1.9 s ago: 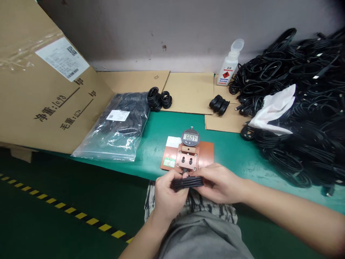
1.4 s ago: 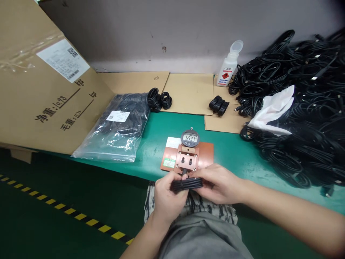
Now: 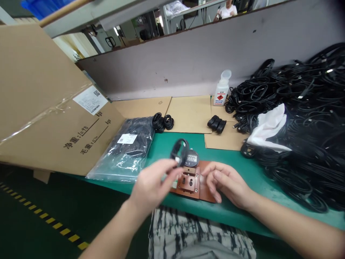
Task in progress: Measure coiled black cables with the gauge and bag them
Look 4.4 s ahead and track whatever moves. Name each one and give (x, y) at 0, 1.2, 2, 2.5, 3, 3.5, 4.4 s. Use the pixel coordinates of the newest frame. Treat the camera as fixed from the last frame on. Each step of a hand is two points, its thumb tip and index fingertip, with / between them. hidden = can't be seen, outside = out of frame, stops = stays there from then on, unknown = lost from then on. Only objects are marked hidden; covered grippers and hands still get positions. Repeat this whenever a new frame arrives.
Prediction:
coiled black cable: (180, 153) (170, 118) stops
coiled black cable: (221, 127) (221, 127) (207, 131) (213, 192) (184, 232) (190, 226) (197, 236)
left hand: (181, 171)/(181, 166) (175, 134)/(174, 128) (157, 174)/(161, 170) (160, 198)/(163, 192) (183, 234)/(185, 225) (182, 256)/(176, 220) (189, 232)/(194, 246)
right hand: (212, 172)/(204, 177) (209, 138)/(210, 141) (197, 141)/(204, 119) (215, 193)/(204, 161) (184, 256)/(173, 215) (189, 222)/(184, 213) (189, 229)/(179, 224)

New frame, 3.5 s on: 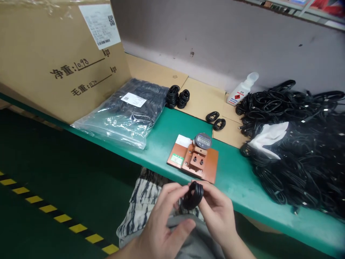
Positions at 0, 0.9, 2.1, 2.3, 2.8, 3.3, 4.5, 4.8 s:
coiled black cable: (192, 196) (194, 204) (197, 186) (199, 185) (198, 183) (198, 180) (198, 183) (196, 184)
left hand: (189, 218)/(189, 189) (189, 201)/(190, 213) (193, 187)/(186, 199) (194, 186)/(186, 198) (194, 183)/(185, 196) (194, 183)/(184, 196) (194, 184)/(185, 196) (193, 186)/(184, 196)
right hand: (196, 193)/(191, 185) (194, 198)/(188, 192) (198, 184)/(195, 191) (198, 182)/(197, 190) (199, 182)/(195, 186) (198, 182)/(193, 185) (199, 181)/(192, 184) (198, 181)/(191, 178)

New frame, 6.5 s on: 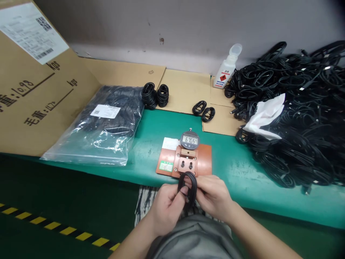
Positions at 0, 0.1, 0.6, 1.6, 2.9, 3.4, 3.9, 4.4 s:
coiled black cable: (187, 189) (187, 189) (187, 189) (187, 189) (196, 215) (209, 213) (197, 212) (188, 206)
left hand: (186, 188)/(177, 206) (187, 189)/(178, 207) (187, 188)/(177, 205) (187, 188)/(178, 206) (202, 215)/(196, 239) (210, 213)/(208, 245) (186, 204)/(199, 219) (185, 209)/(193, 197)
right hand: (191, 184)/(187, 192) (192, 184)/(188, 192) (191, 184)/(186, 191) (191, 185)/(185, 192) (205, 214)/(188, 201) (221, 227)/(210, 212) (206, 234)/(207, 218) (191, 210)/(201, 214)

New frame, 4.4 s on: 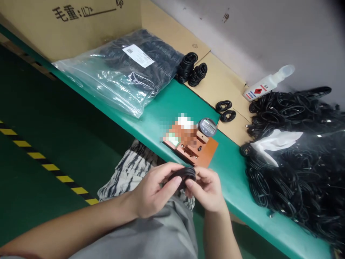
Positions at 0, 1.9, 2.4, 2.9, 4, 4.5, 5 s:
coiled black cable: (182, 177) hidden hidden (179, 173) (176, 162) (175, 160) (176, 158)

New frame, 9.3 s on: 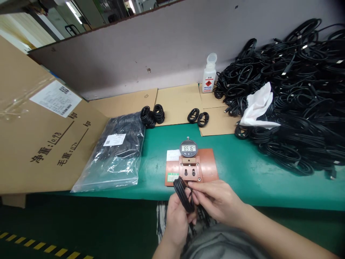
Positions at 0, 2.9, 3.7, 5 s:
coiled black cable: (184, 196) (204, 210) (175, 189) (169, 112)
coiled black cable: (194, 116) (194, 116) (194, 116) (190, 110)
left hand: (190, 190)/(195, 203) (189, 207)/(209, 216) (179, 208)/(183, 202) (190, 117)/(190, 116)
right hand: (197, 193)/(186, 187) (214, 220)/(210, 213) (199, 166)/(194, 169) (203, 138)/(200, 144)

